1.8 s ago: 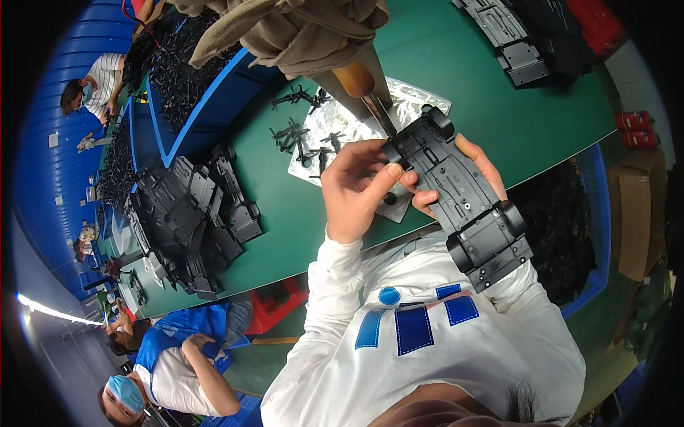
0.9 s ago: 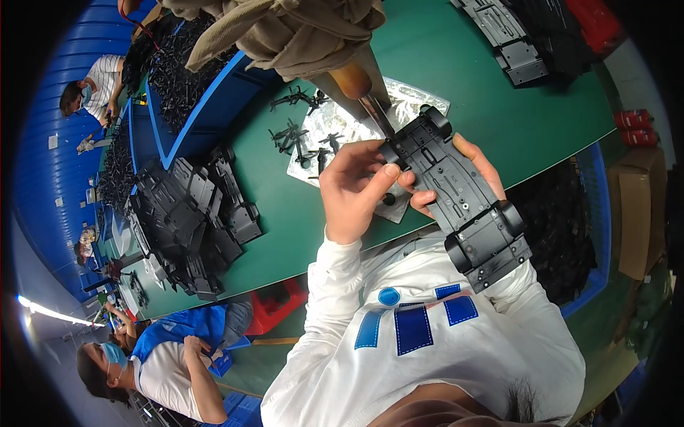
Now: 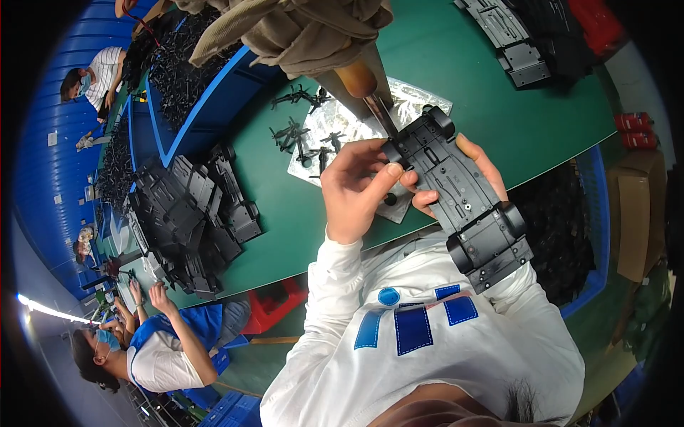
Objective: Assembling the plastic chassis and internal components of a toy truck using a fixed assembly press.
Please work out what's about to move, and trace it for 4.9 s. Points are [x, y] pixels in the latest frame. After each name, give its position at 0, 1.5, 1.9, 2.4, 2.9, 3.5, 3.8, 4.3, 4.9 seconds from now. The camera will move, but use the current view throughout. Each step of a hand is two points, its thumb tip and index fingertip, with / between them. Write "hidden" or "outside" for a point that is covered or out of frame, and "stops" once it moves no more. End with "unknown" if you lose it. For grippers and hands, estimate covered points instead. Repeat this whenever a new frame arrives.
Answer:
black plastic toy truck chassis: [457, 195] [458, 195] [459, 195] [458, 195] [456, 195] [438, 201] [436, 198] [433, 194] [441, 199]
left hand: [392, 164]/[383, 143] [392, 165]/[384, 145] [396, 169]/[383, 145] [399, 170]/[385, 146] [399, 168]/[384, 148] [380, 176]/[368, 154] [378, 174]/[366, 151] [380, 173]/[366, 149] [385, 175]/[374, 154]
right hand: [459, 133]/[410, 143] [458, 135]/[407, 146] [458, 136]/[412, 145] [456, 136]/[414, 144] [456, 135]/[412, 143] [443, 150]/[396, 158] [448, 154]/[396, 161] [451, 156]/[401, 161] [452, 152]/[401, 160]

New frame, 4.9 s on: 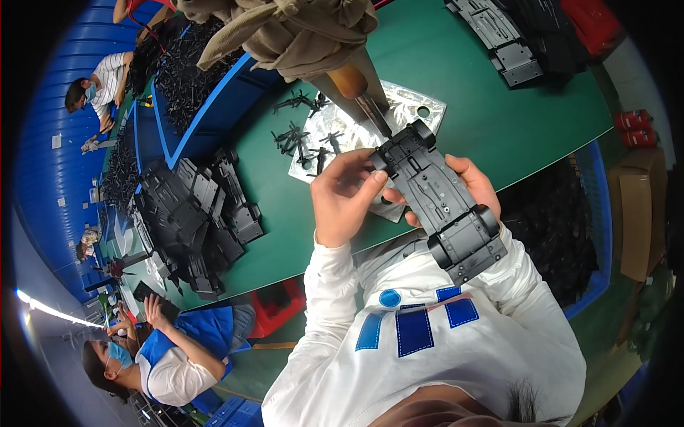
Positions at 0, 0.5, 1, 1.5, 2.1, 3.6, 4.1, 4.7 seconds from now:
right hand: [448, 151]/[398, 161] [450, 147]/[401, 158] [448, 147]/[403, 158] [449, 147]/[403, 160] [447, 144]/[403, 152] [453, 140]/[407, 147] stops

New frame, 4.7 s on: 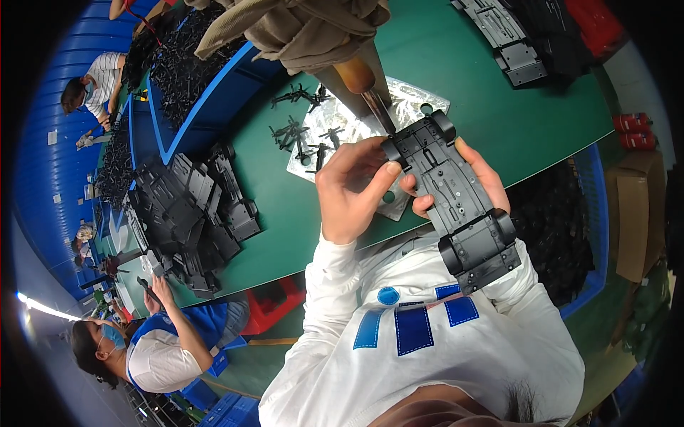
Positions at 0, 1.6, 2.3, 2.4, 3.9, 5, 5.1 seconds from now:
black plastic toy truck chassis: [451, 197] [450, 195] [449, 196] [450, 196] [492, 367] [495, 352] [493, 349]
left hand: [392, 167]/[381, 143] [391, 165]/[379, 143] [391, 167]/[380, 144] [391, 166]/[380, 144] [408, 337]/[434, 366] [415, 329]/[439, 351] [413, 326]/[437, 348]

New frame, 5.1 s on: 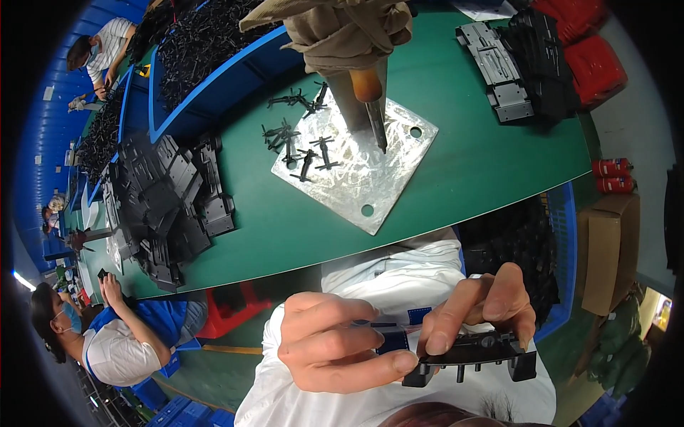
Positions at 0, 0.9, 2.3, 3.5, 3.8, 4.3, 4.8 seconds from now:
black plastic toy truck chassis: [470, 355] [429, 240] [403, 211] [388, 206] [385, 206] stops
left hand: [388, 334]/[414, 354] [378, 221]/[369, 184] [355, 175]/[345, 159] [337, 170]/[331, 153] [328, 166]/[329, 150] [328, 171]/[326, 154] [327, 182]/[321, 162]
right hand: [524, 340]/[486, 305] [448, 192]/[394, 200] [424, 175]/[377, 178] [411, 170]/[366, 172] [406, 172]/[362, 175] [408, 169]/[366, 172] [409, 168]/[370, 178]

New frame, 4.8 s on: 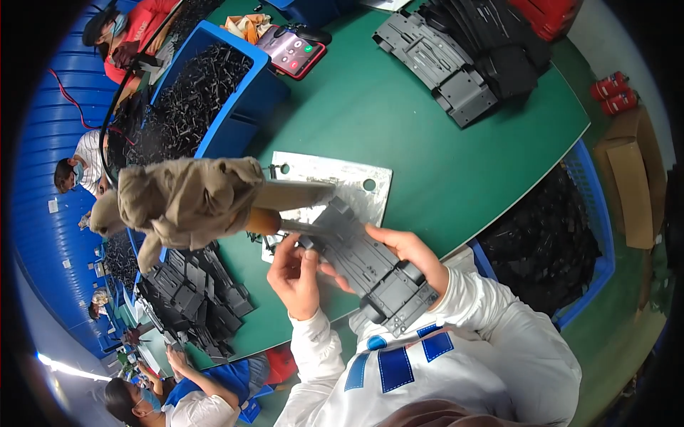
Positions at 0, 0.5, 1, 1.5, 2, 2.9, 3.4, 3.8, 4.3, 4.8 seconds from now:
black plastic toy truck chassis: [364, 264] [366, 267] [365, 270] [376, 255] [430, 203] [416, 180] stops
left hand: [311, 253]/[301, 235] [316, 263]/[303, 245] [313, 264]/[298, 248] [325, 248]/[314, 233] [327, 244]/[314, 225] [328, 244]/[316, 227] [329, 246]/[315, 228] [326, 244]/[312, 226] stops
right hand: [371, 226]/[335, 251] [369, 225]/[332, 250] [368, 224]/[331, 246] [382, 221]/[344, 240] [438, 184]/[423, 153] [328, 52]/[314, 36] [400, 165]/[400, 99] [371, 97]/[362, 56] [333, 52]/[312, 34] [337, 46]/[318, 27]

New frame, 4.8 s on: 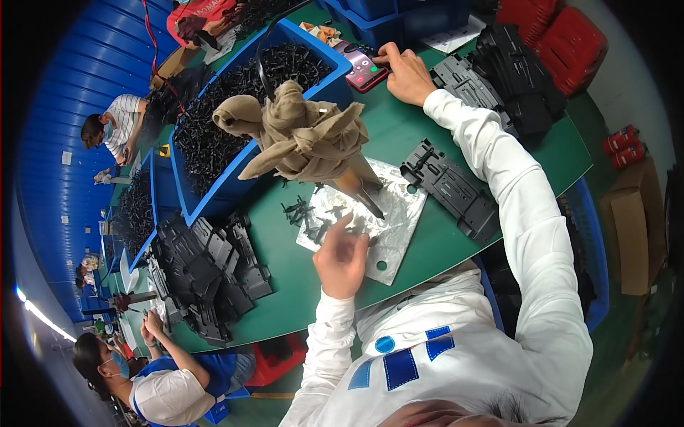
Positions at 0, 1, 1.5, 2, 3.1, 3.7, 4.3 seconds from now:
black plastic toy truck chassis: [452, 189] [452, 189] [450, 181] [460, 238] [415, 268] [405, 259] [399, 258]
left hand: [362, 238]/[350, 216] [362, 237]/[348, 216] [357, 237]/[342, 216] [352, 239]/[338, 219] [371, 253]/[363, 230] [362, 244]/[356, 221] [352, 243]/[347, 217]
right hand: [396, 73]/[384, 53] [400, 92]/[399, 62] [435, 195]/[430, 152] [470, 196]/[435, 194] [425, 232]/[389, 239] [415, 225]/[378, 237] [409, 224]/[370, 234]

